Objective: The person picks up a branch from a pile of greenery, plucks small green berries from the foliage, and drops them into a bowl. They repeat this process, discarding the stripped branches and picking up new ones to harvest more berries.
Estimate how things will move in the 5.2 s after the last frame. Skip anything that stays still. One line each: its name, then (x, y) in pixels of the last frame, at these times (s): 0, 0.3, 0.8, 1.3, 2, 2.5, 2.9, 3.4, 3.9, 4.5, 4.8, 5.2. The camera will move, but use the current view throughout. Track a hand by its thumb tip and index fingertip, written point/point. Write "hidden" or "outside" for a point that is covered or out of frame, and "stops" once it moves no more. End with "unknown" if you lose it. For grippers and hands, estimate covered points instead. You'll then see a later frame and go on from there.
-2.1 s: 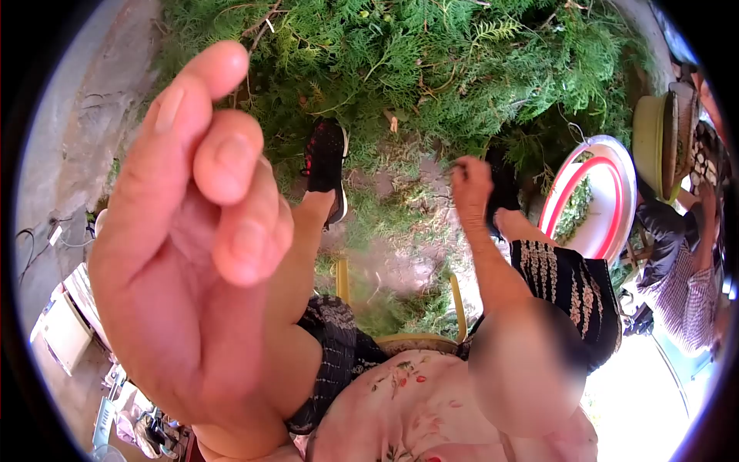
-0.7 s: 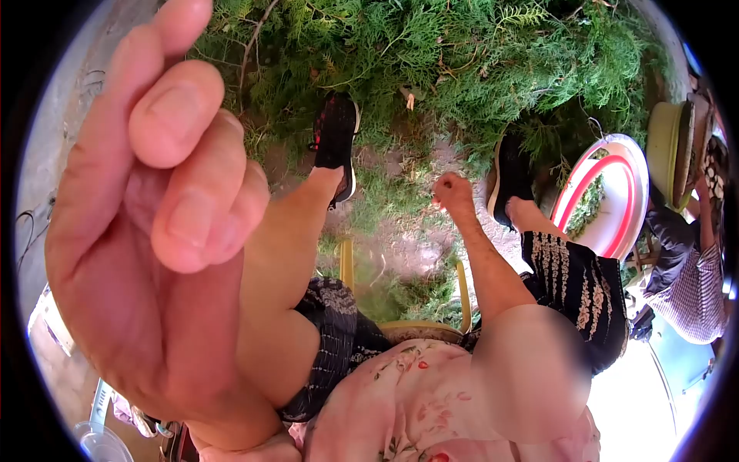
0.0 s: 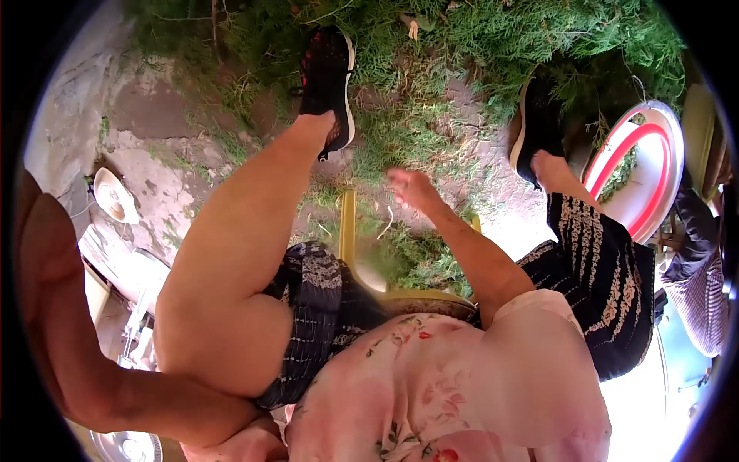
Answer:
right hand: (397, 178)/(389, 169) (452, 89)/(449, 75) (639, 124)/(653, 127) outside/(571, 17) (577, 53)/(573, 47) unknown

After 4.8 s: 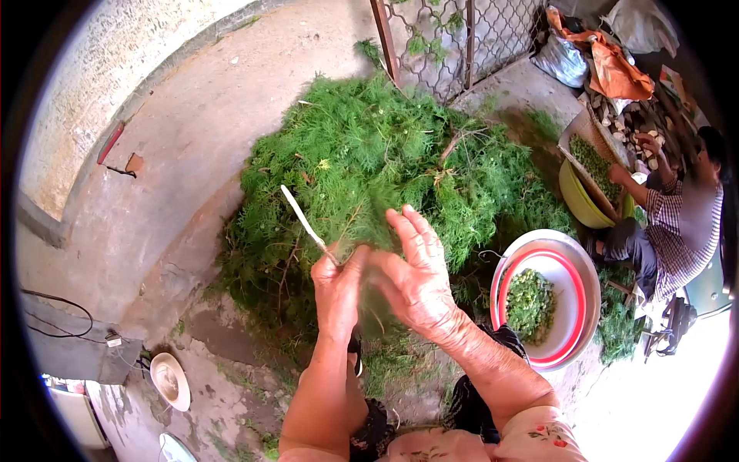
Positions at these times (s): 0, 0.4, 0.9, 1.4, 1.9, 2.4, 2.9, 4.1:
large leafy cypress branch: (364, 243) (339, 261) (325, 286) (340, 298) (346, 285) (370, 267) (347, 253) (333, 271)
left hand: (360, 246)/(360, 237) (278, 233)/(299, 248) (238, 248)/(270, 262) (280, 243)/(309, 256) (290, 238)/(325, 240) (356, 249)/(369, 254) (334, 240)/(342, 244) (300, 245)/(312, 251)
right hand: (387, 276)/(379, 253) (358, 313)/(372, 319) (398, 293)/(391, 295) (406, 266)/(403, 253) (372, 312)/(371, 304) (387, 305)/(378, 285) (397, 258)/(387, 262) (355, 332)/(358, 337)

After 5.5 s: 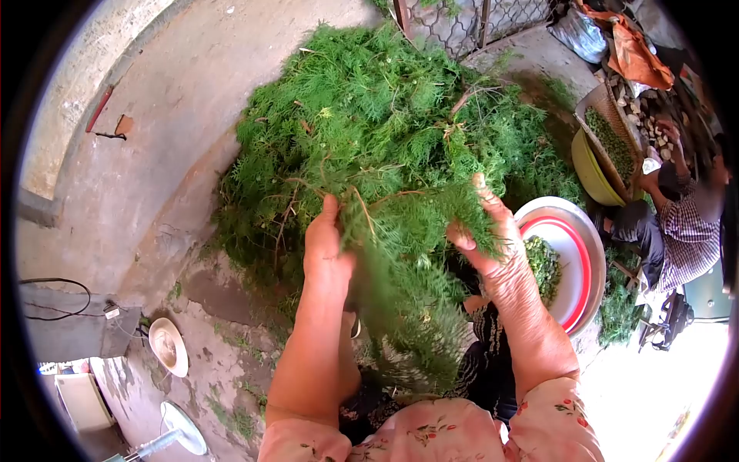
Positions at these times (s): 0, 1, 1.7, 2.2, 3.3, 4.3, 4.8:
large leafy cypress branch: (398, 243) (396, 246) (401, 271) (384, 352) (375, 358) (375, 364) (357, 348)
left hand: (328, 194)/(350, 194) (359, 209)/(371, 207) (342, 232)/(349, 230) (348, 336)/(350, 324) (367, 374)/(364, 365) (361, 374)/(373, 369) (334, 382)/(343, 379)
right hand: (479, 176)/(460, 192) (414, 246)/(407, 226) (470, 229)/(460, 226) (416, 358)/(417, 339) (555, 311)/(539, 312) (516, 406)/(537, 389) (449, 405)/(457, 372)

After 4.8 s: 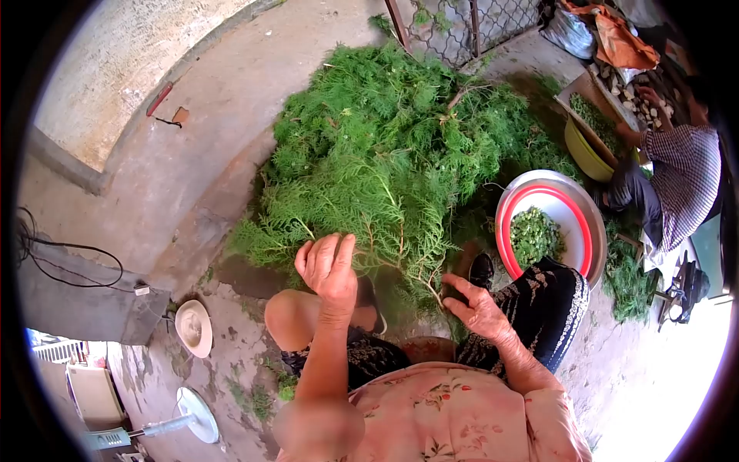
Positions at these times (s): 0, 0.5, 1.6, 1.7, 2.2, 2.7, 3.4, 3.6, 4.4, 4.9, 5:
large leafy cypress branch: (364, 225) (380, 229) (633, 420) (613, 445) hidden hidden hidden hidden hidden hidden hidden
small cypress branch with berries: hidden hidden hidden hidden (334, 174) (334, 174) (334, 174) (334, 172) (332, 161) (430, 190) (449, 192)
left hand: (345, 246)/(351, 235) (336, 237)/(342, 224) (333, 238)/(331, 233) (333, 238)/(331, 233) (322, 240)/(321, 236) (322, 250)/(321, 248) (310, 173)/(308, 179) (312, 179)/(315, 184) (335, 200)/(339, 194) (402, 307)/(406, 292) (409, 313)/(415, 301)
right hand: (446, 303)/(451, 274) (455, 306)/(467, 274) (633, 426)/(628, 426) (621, 435)/(617, 435) (602, 272)/(602, 264) (519, 227)/(515, 220) (451, 221)/(448, 209) (453, 220)/(449, 206) (441, 236)/(439, 224) (391, 244)/(398, 239) (405, 249)/(413, 253)

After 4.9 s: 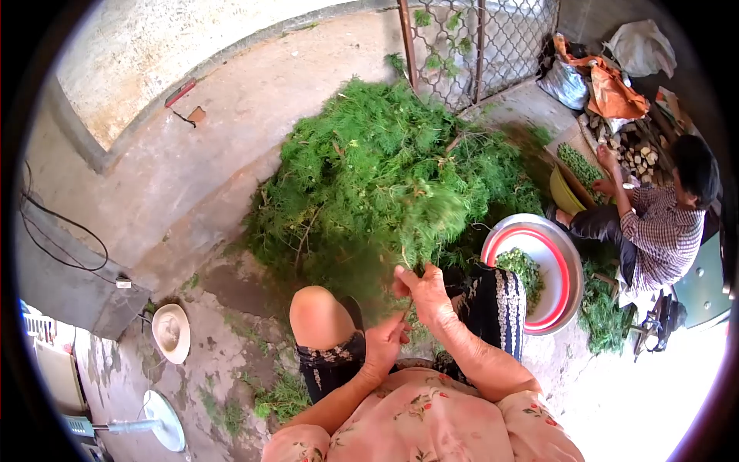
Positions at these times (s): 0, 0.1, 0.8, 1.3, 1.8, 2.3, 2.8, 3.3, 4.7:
small cypress branch with berries: (425, 225) (441, 228) (397, 270) (407, 295) (405, 288) (407, 297) (387, 301) (381, 301) (365, 292)
left hand: (402, 325)/(406, 311) (408, 330)/(414, 319) (391, 299)/(384, 291) (398, 305)/(399, 299) (396, 307)/(400, 300) (403, 297)/(397, 285) (384, 273)/(386, 280) (373, 263)/(376, 274) (343, 265)/(353, 268)
right hand: (400, 266)/(404, 263) (411, 271)/(416, 276) (410, 305)/(408, 314) (393, 326)/(395, 328) (419, 329)/(421, 314) (423, 304)/(420, 304) (416, 311)/(415, 325) (417, 326)/(415, 332) (417, 326)/(402, 325)

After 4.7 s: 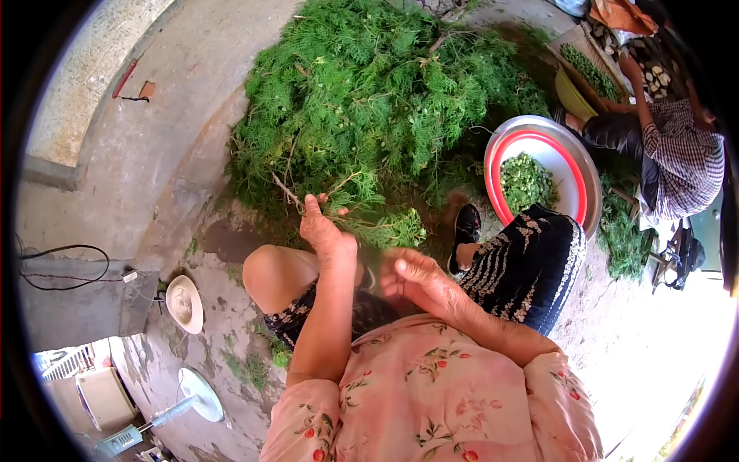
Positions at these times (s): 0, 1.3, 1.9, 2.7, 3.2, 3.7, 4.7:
small cypress branch with berries: (358, 217) (357, 225) (364, 224) (360, 229) (360, 219) (345, 200) (359, 217)
handful of green berry sprigs: hidden (444, 241) (433, 260) (416, 287) (424, 290) (448, 297) (403, 280)
left hand: (307, 196)/(320, 197) (300, 192)/(312, 200) (310, 195)/(323, 202) (308, 188)/(319, 207) (317, 185)/(328, 191) (285, 179)/(297, 192) (313, 177)/(317, 195)
right hand: (401, 260)/(385, 259) (446, 218)/(433, 220) (414, 227)/(418, 234) (406, 268)/(413, 280) (418, 267)/(417, 280) (444, 276)/(439, 289) (398, 244)/(381, 259)

